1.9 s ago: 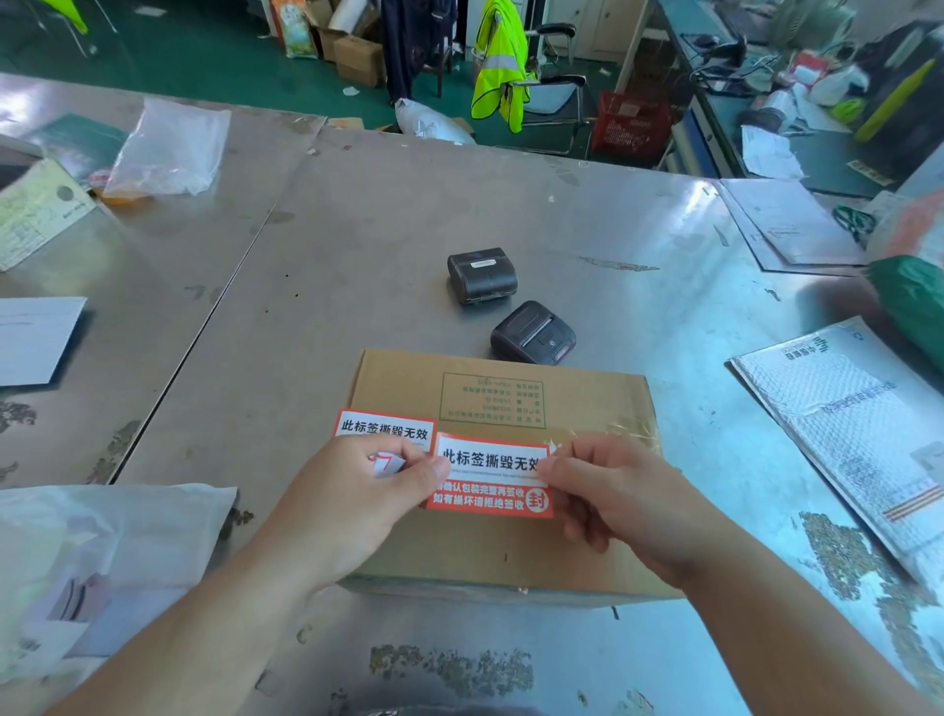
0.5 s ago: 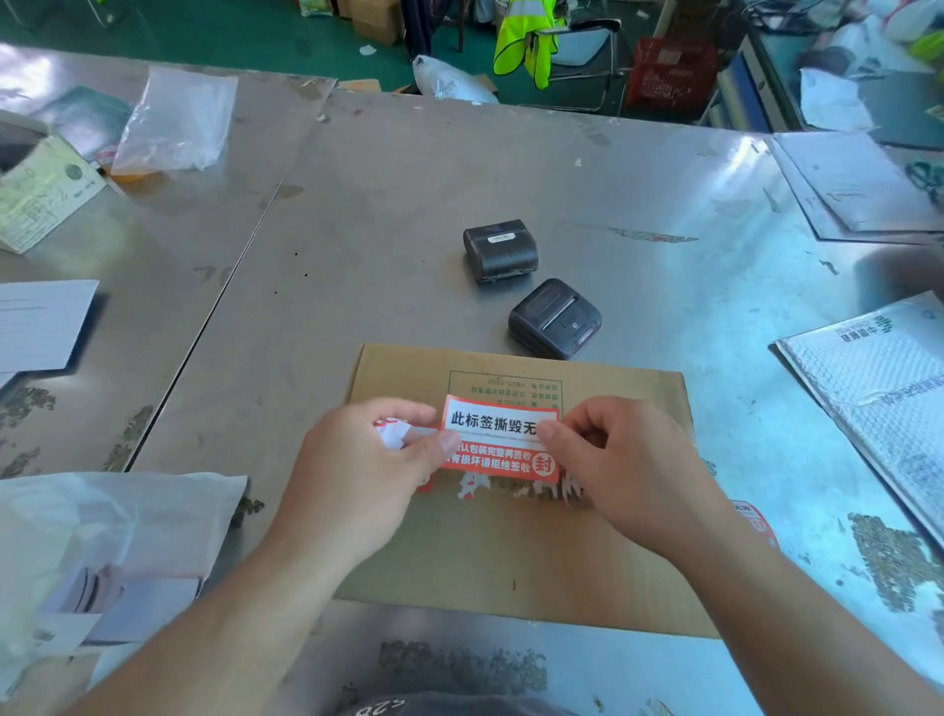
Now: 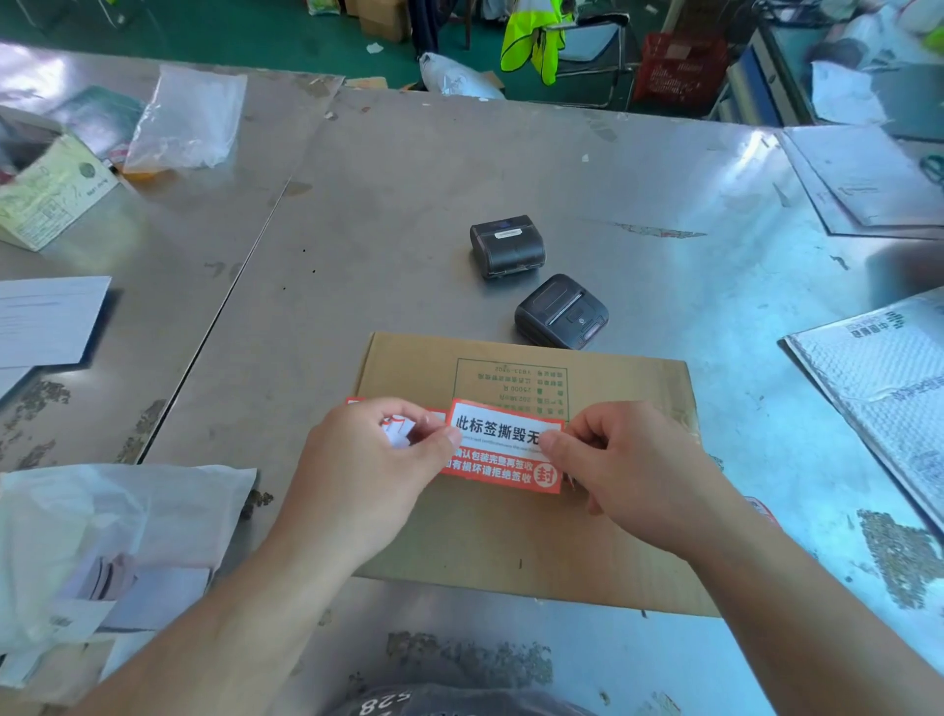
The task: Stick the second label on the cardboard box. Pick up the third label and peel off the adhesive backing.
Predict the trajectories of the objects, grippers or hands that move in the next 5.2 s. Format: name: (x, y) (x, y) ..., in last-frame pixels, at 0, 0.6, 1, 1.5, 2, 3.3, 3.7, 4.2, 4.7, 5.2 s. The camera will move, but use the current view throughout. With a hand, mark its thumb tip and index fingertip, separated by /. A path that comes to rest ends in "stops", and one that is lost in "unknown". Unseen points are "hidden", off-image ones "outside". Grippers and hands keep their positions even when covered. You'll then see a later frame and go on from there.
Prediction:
red and white seal label: (503, 447) (503, 445) (501, 445) (499, 451) (496, 456) (465, 451) stops
red and white seal label: hidden hidden hidden hidden hidden (736, 521) (736, 521) (732, 520) (749, 506) (801, 483)
left hand: (455, 424)/(440, 438) (466, 433)/(438, 396) (466, 432)/(440, 393) (468, 432)/(440, 396) (459, 459)/(433, 384) (602, 437)/(589, 431) (629, 466)/(642, 453) (636, 461)/(621, 440) (660, 471)/(634, 493) (610, 451)/(638, 434)
right hand: (545, 427)/(571, 468) (536, 413)/(568, 454) (530, 417)/(561, 450) (526, 425)/(558, 448) (523, 469)/(575, 443) (800, 484)/(838, 533) (795, 523)/(805, 544) (733, 500)/(758, 531) (766, 495)/(782, 496) (826, 462)/(844, 475)

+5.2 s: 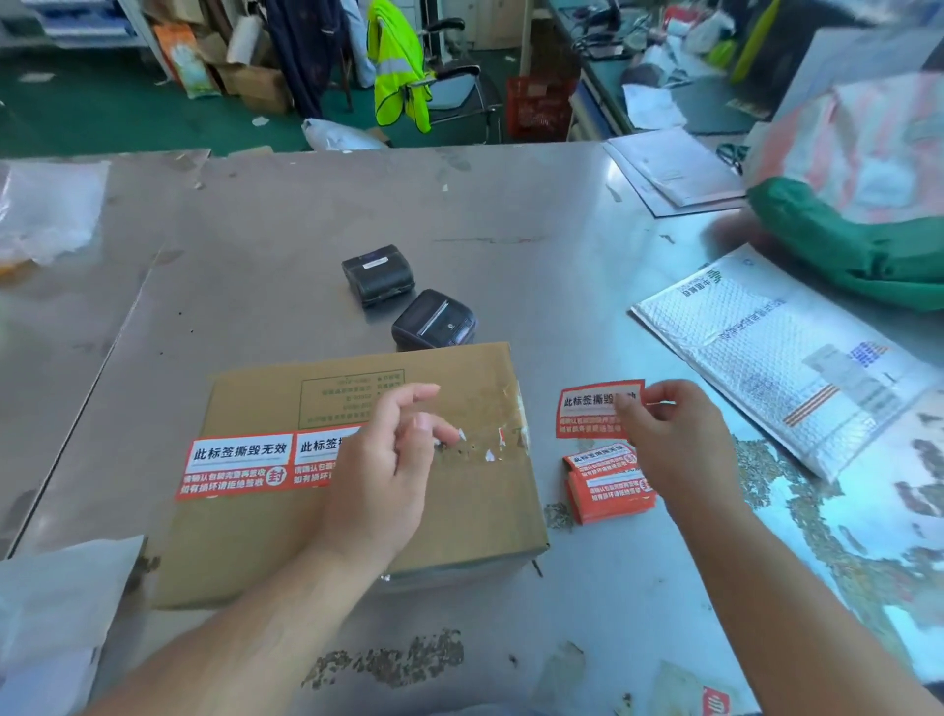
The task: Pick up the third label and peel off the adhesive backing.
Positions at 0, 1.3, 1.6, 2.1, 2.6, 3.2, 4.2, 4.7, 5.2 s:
red and white seal label: (597, 409) (339, 428) (348, 425) (317, 415) (292, 432) (275, 434) (291, 442) (296, 443) (298, 416)
left hand: (422, 414)/(440, 394) (308, 405)/(298, 453) (320, 419)/(324, 444) (301, 411)/(305, 451) (284, 423)/(320, 445) (251, 430)/(312, 440) (284, 454)/(308, 451) (291, 447)/(315, 444) (319, 419)/(322, 424)
right hand: (621, 390)/(638, 397) (417, 384)/(410, 414) (412, 377)/(413, 408) (363, 433)/(354, 417) (357, 466)/(328, 432) (357, 476)/(315, 436) (365, 474)/(330, 447) (365, 469)/(332, 440) (368, 456)/(343, 410)

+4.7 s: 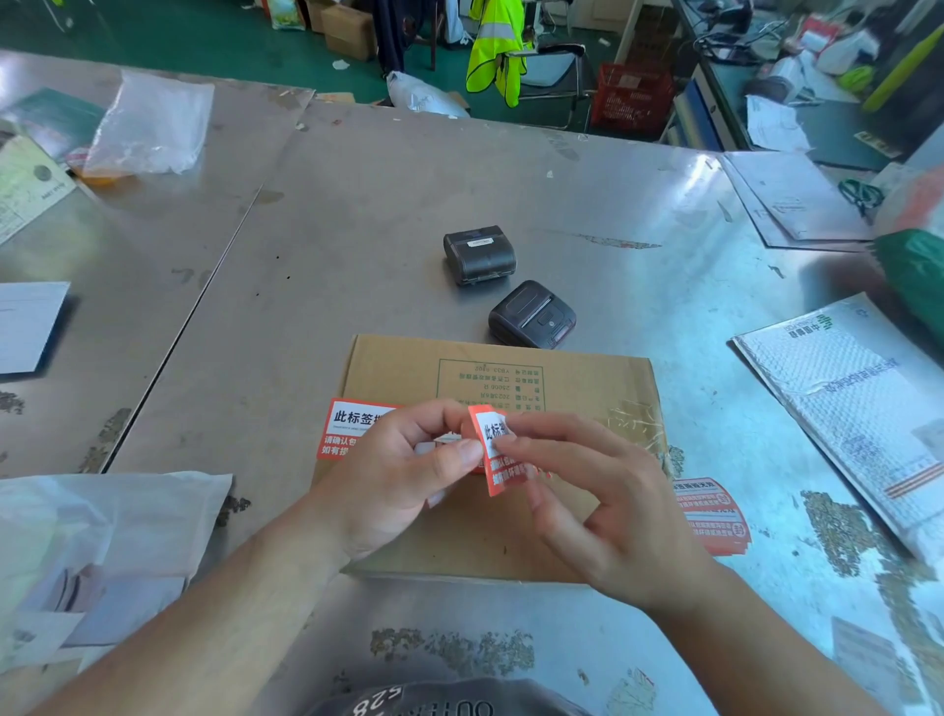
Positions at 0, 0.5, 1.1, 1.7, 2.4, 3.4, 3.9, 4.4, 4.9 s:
red and white seal label: (497, 447) (513, 422) (525, 423) (526, 433) (517, 422) (539, 463) (550, 492) (538, 464) (539, 467)
left hand: (481, 447)/(499, 447) (513, 424)/(531, 435) (526, 428)/(548, 423) (522, 424)/(521, 442) (527, 428)/(524, 443) (528, 457)/(525, 473) (542, 484)/(534, 497) (525, 456)/(527, 470) (535, 455)/(526, 466)
right hand: (538, 481)/(503, 443) (551, 471)/(521, 415) (555, 486)/(529, 407) (575, 438)/(506, 444) (582, 427)/(510, 408) (564, 403)/(525, 461) (567, 434)/(513, 491) (571, 475)/(503, 468) (556, 479)/(513, 471)

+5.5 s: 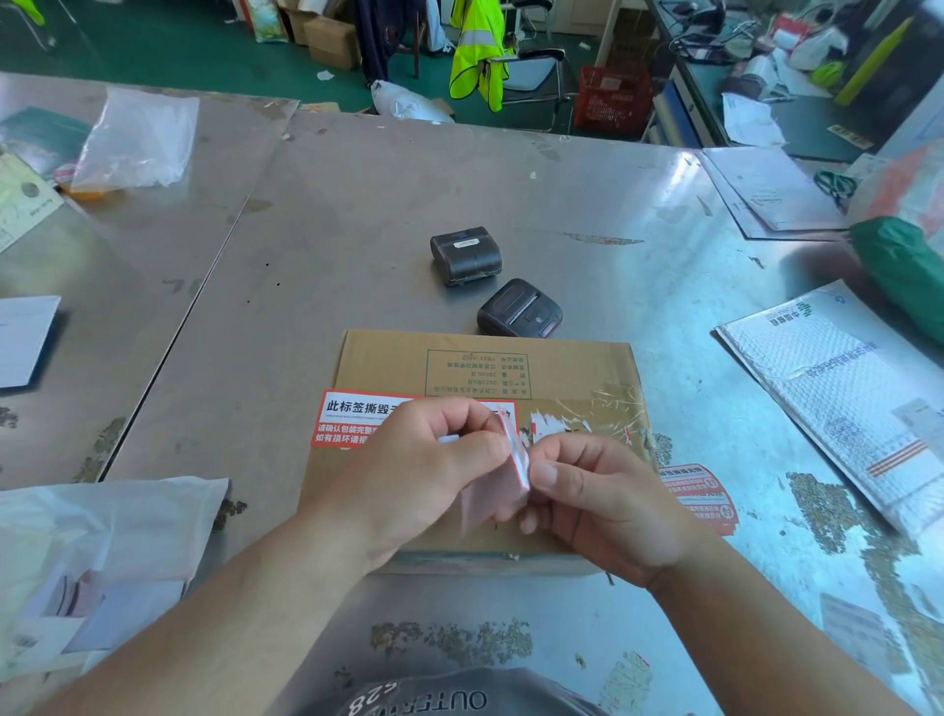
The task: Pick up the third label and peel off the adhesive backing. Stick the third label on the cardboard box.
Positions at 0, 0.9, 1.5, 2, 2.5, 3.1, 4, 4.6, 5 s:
red and white seal label: (501, 472) (528, 406) (565, 387) (631, 412) (676, 438) (620, 390) (605, 450) (598, 455) (588, 431)
white label backing paper: hidden (476, 404) (431, 401) (439, 417) (489, 483) (546, 558) (437, 414) (489, 442) (497, 415)
left hand: (507, 445)/(511, 465) (452, 400)/(456, 417) (420, 411)/(425, 371) (524, 436)/(497, 392) (618, 452)/(591, 460) (584, 417)/(592, 428) (476, 400)/(491, 387) (544, 436)/(520, 471) (548, 410)/(515, 436)
right hand: (522, 465)/(505, 483) (560, 432)/(559, 442) (617, 403)/(621, 411) (650, 428)/(668, 443) (690, 451)/(706, 469) (657, 450)/(622, 469) (638, 453)/(632, 479) (625, 449)/(656, 484) (613, 423)/(647, 455)

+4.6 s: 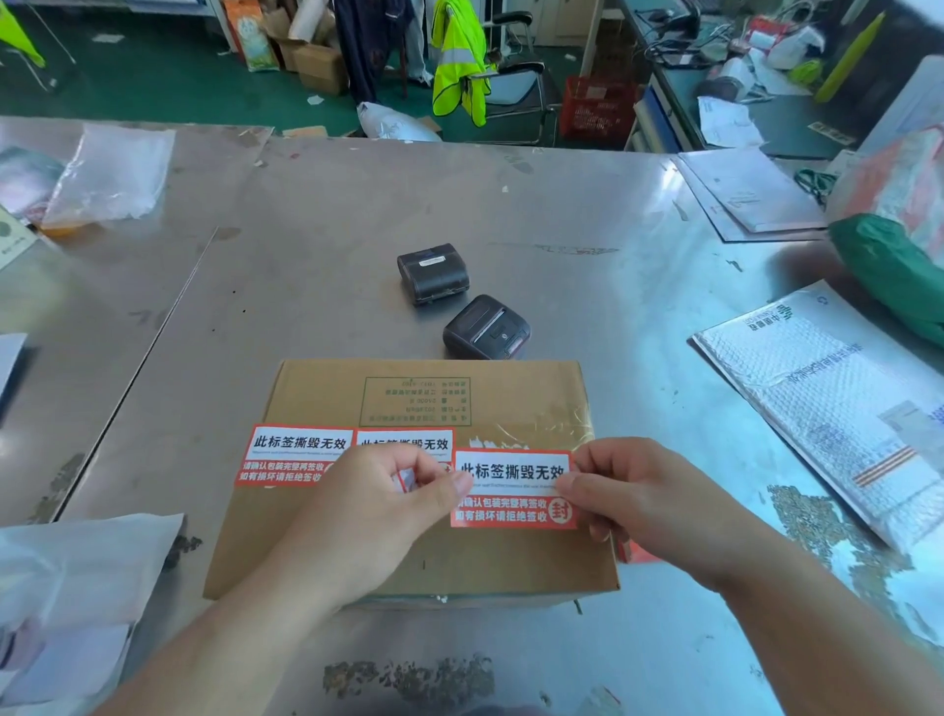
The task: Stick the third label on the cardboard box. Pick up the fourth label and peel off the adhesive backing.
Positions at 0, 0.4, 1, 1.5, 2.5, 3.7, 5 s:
red and white seal label: (513, 490) (513, 462) (510, 450) (507, 451) (507, 460) (538, 467) (538, 467)
white label backing paper: (406, 478) (422, 446) hidden hidden hidden (548, 519) (536, 517)
red and white seal label: hidden hidden hidden hidden hidden (688, 519) (653, 492)
left hand: (466, 469)/(438, 508) (477, 439)/(441, 469) (472, 430)/(442, 458) (470, 433)/(442, 460) (473, 455)/(429, 451) (595, 511)/(561, 515) (595, 495)/(550, 524)
right hand: (557, 478)/(581, 518) (551, 449)/(586, 482) (542, 431)/(566, 464) (542, 426)/(570, 465) (533, 473)/(580, 466) (729, 535)/(746, 565) (661, 491)/(703, 492)

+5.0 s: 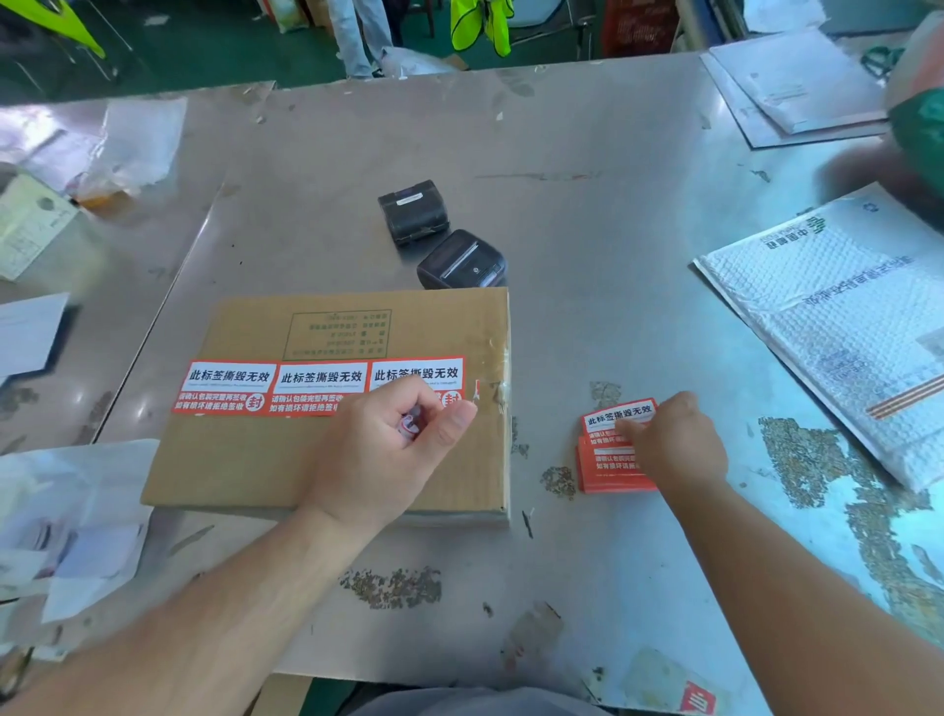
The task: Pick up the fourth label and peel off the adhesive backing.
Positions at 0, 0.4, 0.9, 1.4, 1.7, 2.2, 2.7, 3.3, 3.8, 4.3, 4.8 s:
red and white seal label: (617, 422) (625, 418) (638, 427) (603, 386) (482, 346) (278, 380) (225, 387) (211, 382) (218, 387) (213, 402) (207, 379)
left hand: (466, 402)/(435, 434) (463, 403)/(434, 433) (462, 405)/(433, 437) (420, 377)/(435, 398) (322, 325)/(391, 358) (201, 380)/(184, 423) (120, 390)/(134, 428) (155, 384)/(172, 410) (163, 397)/(174, 424) (67, 425)/(198, 430) (73, 424)/(186, 434)
right hand: (624, 420)/(668, 421) (647, 407)/(661, 432) (670, 411)/(670, 443) (653, 371)/(631, 386) (530, 326)/(500, 348) (313, 344)/(307, 375) (280, 357)/(290, 344) (220, 426)/(224, 400) (234, 433)/(231, 390) (230, 444)/(231, 397) (223, 469)/(199, 396)

